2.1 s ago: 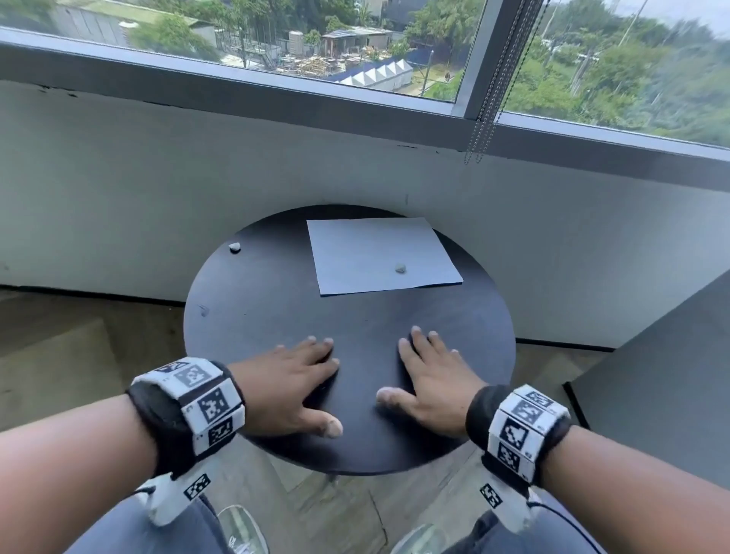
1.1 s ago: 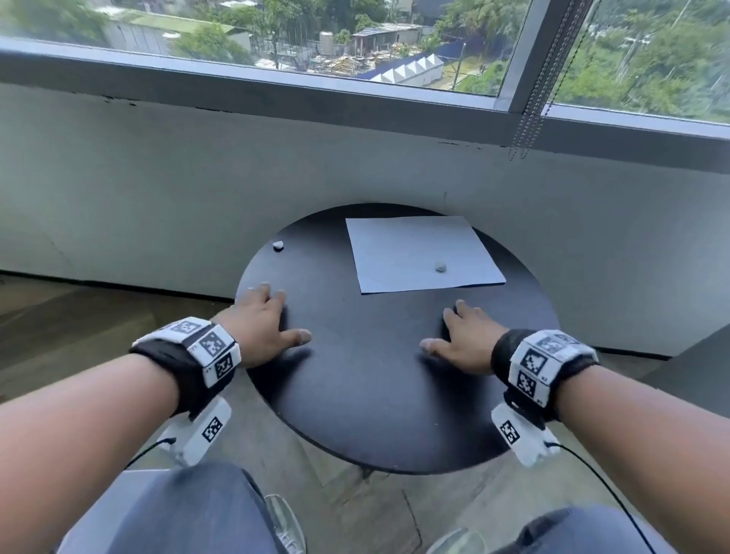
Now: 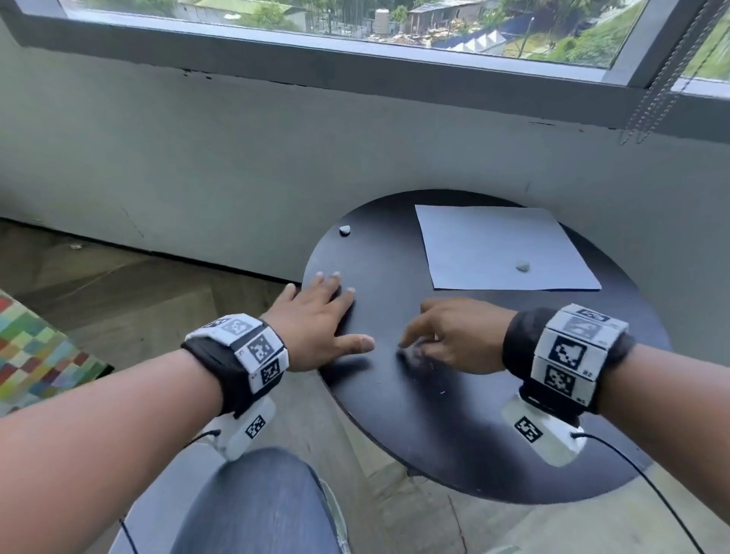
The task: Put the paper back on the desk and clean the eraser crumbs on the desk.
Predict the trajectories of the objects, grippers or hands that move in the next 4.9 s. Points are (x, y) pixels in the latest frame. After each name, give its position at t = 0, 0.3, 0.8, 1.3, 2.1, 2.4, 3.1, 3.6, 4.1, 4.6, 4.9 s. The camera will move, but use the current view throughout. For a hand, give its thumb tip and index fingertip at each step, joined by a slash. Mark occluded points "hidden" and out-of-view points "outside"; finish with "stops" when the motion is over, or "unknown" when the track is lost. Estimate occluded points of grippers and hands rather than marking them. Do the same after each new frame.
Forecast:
left hand: (378, 344)/(355, 291) (400, 355)/(401, 314) (423, 412)/(434, 369) (415, 431)/(422, 365) (452, 385)/(450, 333) (480, 358)/(488, 340) (465, 347)/(501, 318) (471, 339)/(501, 315) (475, 331)/(506, 337) (436, 356)/(464, 325) (421, 349)/(444, 321)
right hand: (417, 343)/(399, 338) (436, 316)/(424, 310) (421, 308)/(403, 295) (470, 336)/(477, 309) (487, 379)/(473, 334) (501, 397)/(518, 344) (475, 435)/(473, 375) (465, 441)/(477, 378) (473, 443)/(498, 380) (530, 443)/(581, 397) (554, 437)/(591, 381)

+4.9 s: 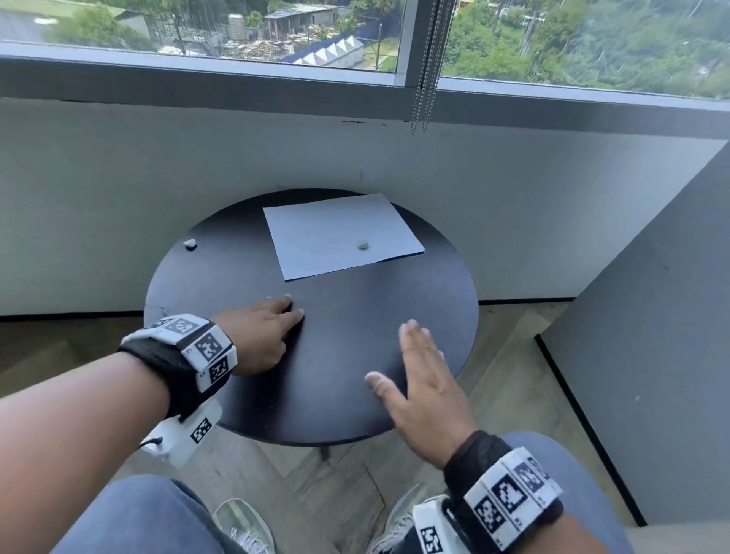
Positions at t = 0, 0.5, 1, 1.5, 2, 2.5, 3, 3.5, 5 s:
left hand: (274, 337)/(297, 307) (181, 325)/(211, 309) (180, 329)/(212, 306) (189, 344)/(217, 315) (250, 366)/(239, 354) (210, 355)/(181, 327) (126, 389)/(153, 327) (145, 393)/(175, 332) outside
right hand: (371, 374)/(403, 323) (229, 436)/(277, 366) (253, 444)/(296, 372) (261, 405)/(297, 346) (266, 390)/(284, 337) (257, 358)/(275, 325) (273, 348)/(280, 305) (227, 360)/(226, 318) (276, 484)/(316, 394)

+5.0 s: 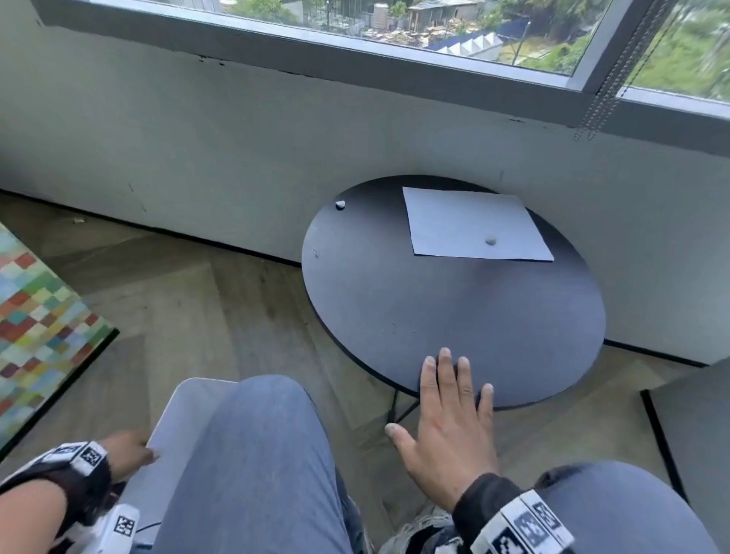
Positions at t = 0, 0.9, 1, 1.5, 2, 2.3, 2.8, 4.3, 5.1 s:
white plastic waste bin: (173, 448) (297, 359) (312, 371) (334, 404) (335, 392) (344, 390) (343, 392) (342, 396) (332, 392)
left hand: (148, 459)/(146, 459) (270, 314)/(269, 319) (285, 319)/(279, 325) (313, 366)/(303, 359) (304, 365)/(313, 379) (300, 367)/(309, 382) (299, 368)/(311, 381) (299, 368)/(309, 384) (301, 366)/(311, 379)
right hand: (391, 416)/(435, 356) (426, 409)/(467, 353) (426, 413)/(471, 357) (343, 409)/(366, 347) (351, 401)/(378, 344) (424, 325)/(456, 297) (405, 325)/(425, 282) (358, 348)/(366, 299) (330, 407)/(330, 342)

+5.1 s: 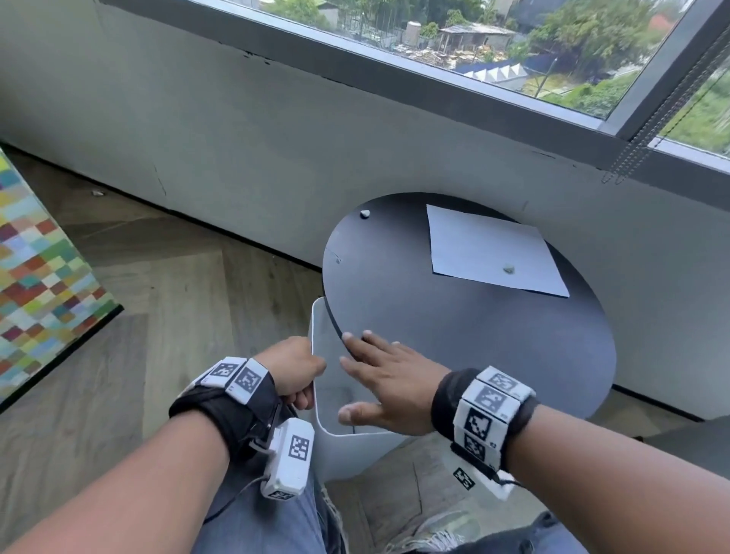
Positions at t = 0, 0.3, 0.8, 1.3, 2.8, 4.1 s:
right hand: (341, 414)/(345, 349) (381, 308)/(390, 269) (360, 359)/(348, 314) (374, 387)/(370, 326) (392, 373)/(422, 338) (533, 348)/(554, 331)

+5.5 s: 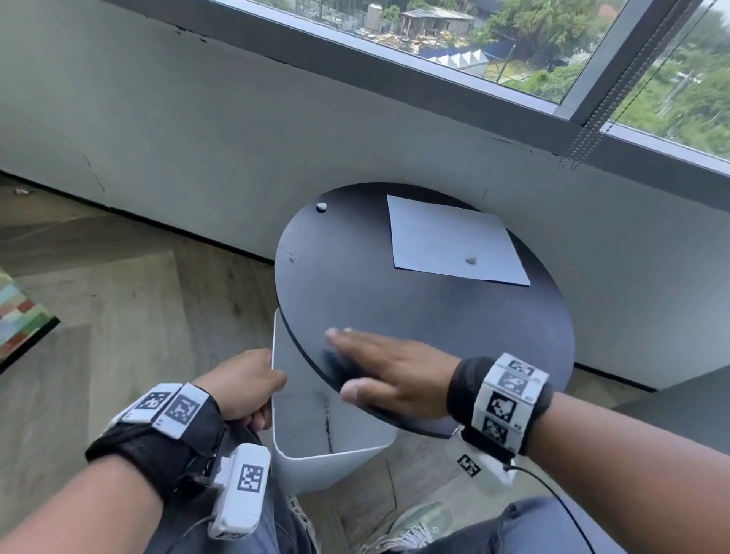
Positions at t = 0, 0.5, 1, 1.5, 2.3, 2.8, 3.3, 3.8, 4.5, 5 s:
white plastic waste bin: (322, 420) (314, 416) (316, 415) (319, 412) (317, 410) (316, 415) (316, 417) (296, 417) (285, 411) (292, 420)
left hand: (271, 383)/(283, 394) (270, 381)/(285, 387) (270, 382)/(283, 388) (266, 381)/(285, 381) (269, 377)/(288, 378) (264, 378)/(282, 386) (264, 381)/(278, 394) (267, 382)/(279, 395) stops
right hand: (345, 387)/(335, 328) (328, 408)/(335, 340) (346, 406)/(341, 333) (336, 278)/(347, 244) (297, 365)/(295, 307) (346, 324)/(360, 280) (436, 317)/(461, 289) (291, 442)/(315, 363) (269, 434)/(297, 371) (295, 414)/(307, 360)

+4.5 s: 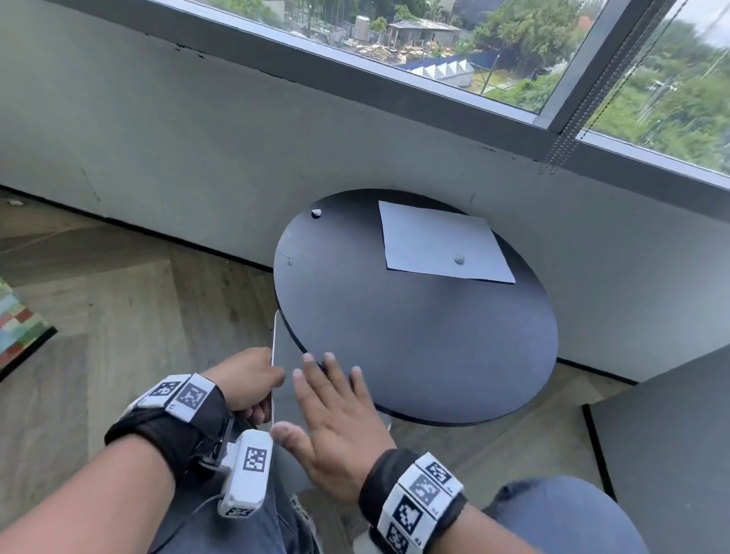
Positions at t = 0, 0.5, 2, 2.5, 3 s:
white plastic waste bin: (290, 406) (296, 414) (318, 427) (315, 416) (324, 415)
right hand: (278, 423)/(300, 366) (300, 406)/(310, 356) (289, 395)/(281, 353) (346, 400)/(363, 351) (391, 319)/(420, 300)

